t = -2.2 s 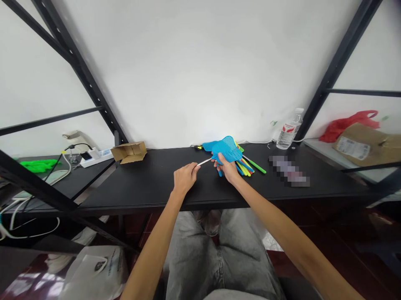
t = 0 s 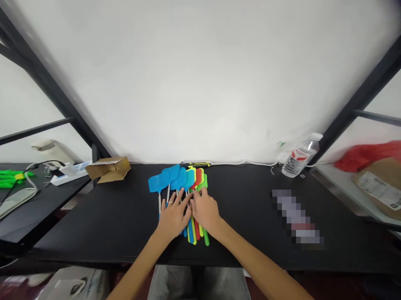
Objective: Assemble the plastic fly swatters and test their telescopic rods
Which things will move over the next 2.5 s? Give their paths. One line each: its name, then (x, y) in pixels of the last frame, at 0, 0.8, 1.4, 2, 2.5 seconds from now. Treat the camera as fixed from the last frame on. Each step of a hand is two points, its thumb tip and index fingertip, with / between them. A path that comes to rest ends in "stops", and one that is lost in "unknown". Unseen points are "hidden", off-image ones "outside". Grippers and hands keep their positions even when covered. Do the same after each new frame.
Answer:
green fly swatter: (204, 208) (178, 208) (195, 201) (187, 197) (178, 191)
bunch of colorful fly swatters: (187, 200) (162, 200) (154, 196) (151, 205) (151, 205)
left hand: (189, 207)/(193, 193) (174, 213)/(169, 194) (164, 213)/(164, 195) (194, 193)/(198, 198) (182, 179)/(183, 185)
right hand: (192, 200)/(193, 193) (181, 205)/(186, 205) (200, 208)/(200, 212) (198, 204)/(197, 214) (197, 207)/(198, 217)

